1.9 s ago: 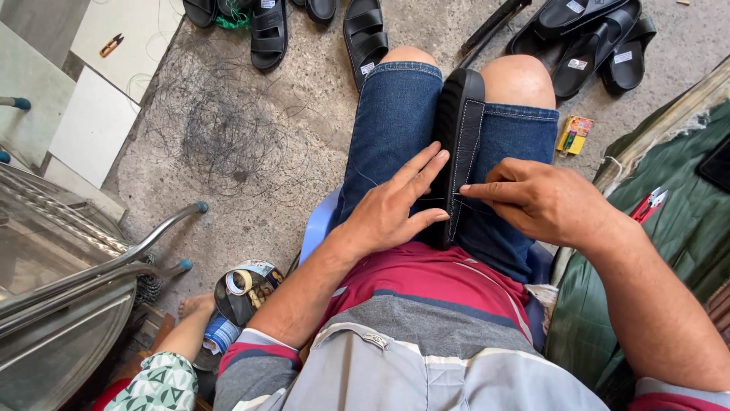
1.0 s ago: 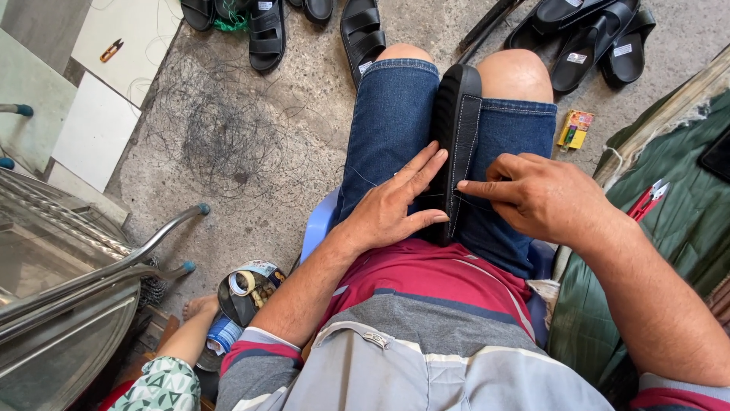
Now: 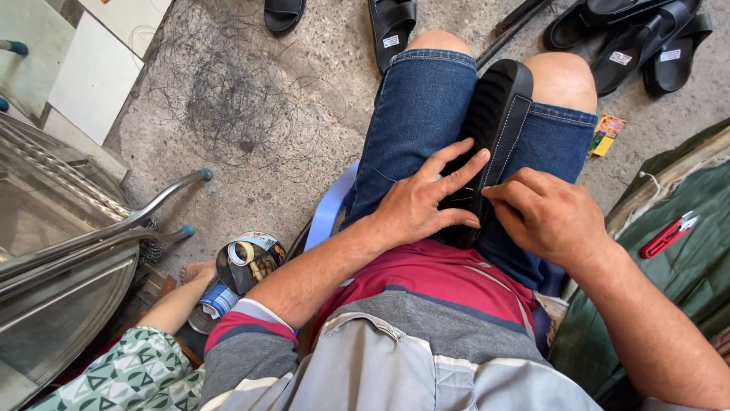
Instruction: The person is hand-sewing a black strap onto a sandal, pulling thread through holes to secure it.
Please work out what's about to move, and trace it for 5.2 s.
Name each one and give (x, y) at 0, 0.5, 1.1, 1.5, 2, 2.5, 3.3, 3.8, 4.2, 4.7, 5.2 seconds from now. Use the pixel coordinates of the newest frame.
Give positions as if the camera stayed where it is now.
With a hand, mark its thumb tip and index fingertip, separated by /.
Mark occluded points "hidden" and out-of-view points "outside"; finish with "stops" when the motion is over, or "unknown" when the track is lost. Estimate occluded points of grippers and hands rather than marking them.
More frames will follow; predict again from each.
black sandal with white stitching: (493, 148) (491, 158) (488, 162) stops
metal sewing awl: (485, 200) (487, 199) (482, 203) (512, 214) (553, 230) (490, 216) hidden hidden hidden (515, 204) (487, 197)
white sewing thread: (453, 213) (453, 216) (467, 208) (502, 221) (524, 231) (494, 246) (513, 237) (492, 225) (485, 221) (485, 233) (485, 233)
left hand: (475, 225)/(483, 155) (424, 226)/(424, 228) (454, 212)/(451, 199) (447, 212)/(491, 182) (488, 219)/(495, 206) (466, 233)/(475, 228) (444, 215)/(454, 202) (446, 236)/(465, 212) (445, 207)/(465, 177) (365, 145)/(357, 132) (467, 222)/(480, 161)
right hand: (495, 199)/(490, 190) (502, 211)/(489, 181) (496, 215)/(486, 186) (537, 235)/(507, 184) (544, 248)/(538, 183) (484, 226)/(499, 222) (506, 204)/(506, 195) (494, 193)/(495, 183) (490, 193)/(495, 184) (537, 226)/(510, 197) (520, 212)/(490, 193)

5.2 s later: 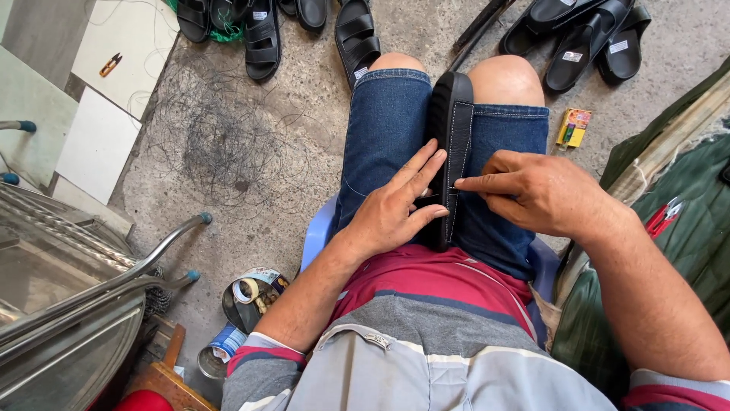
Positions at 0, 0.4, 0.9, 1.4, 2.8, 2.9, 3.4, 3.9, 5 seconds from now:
metal sewing awl: (455, 188) (456, 189) hidden hidden hidden hidden (542, 157) (528, 195) hidden
white sewing thread: (429, 196) (429, 196) hidden hidden (442, 184) (443, 183) (493, 174) (489, 175) (511, 194)
left hand: (441, 214)/(440, 155) (440, 214)/(441, 155) (444, 212)/(445, 150) (450, 207)/(447, 145) (436, 199)/(433, 178) (430, 198)/(439, 166) (440, 187)/(468, 158) (466, 186)/(469, 177) (455, 211)/(460, 204)
right hand: (487, 197)/(456, 184) (489, 197)/(457, 183) (481, 200)/(459, 182) (471, 192)/(462, 186) (477, 192)/(461, 166) (480, 194)/(461, 164) (548, 177)/(516, 133) (521, 212)/(503, 158) outside

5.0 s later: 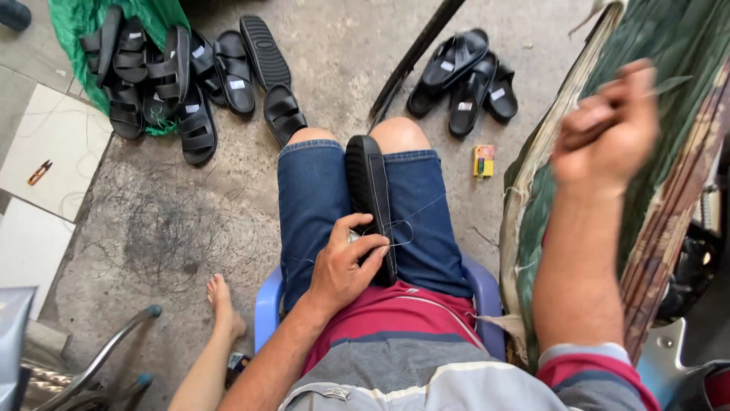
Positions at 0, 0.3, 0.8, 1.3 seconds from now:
white sewing thread: (401, 231) (393, 233) (370, 249) (370, 239)
left hand: (383, 254)/(386, 247) (358, 244)/(362, 225) (358, 292)/(372, 297) (380, 253)/(367, 216)
right hand: (606, 93)/(606, 90) (426, 216)/(413, 199) (393, 212)/(390, 205) (393, 216)/(393, 209)

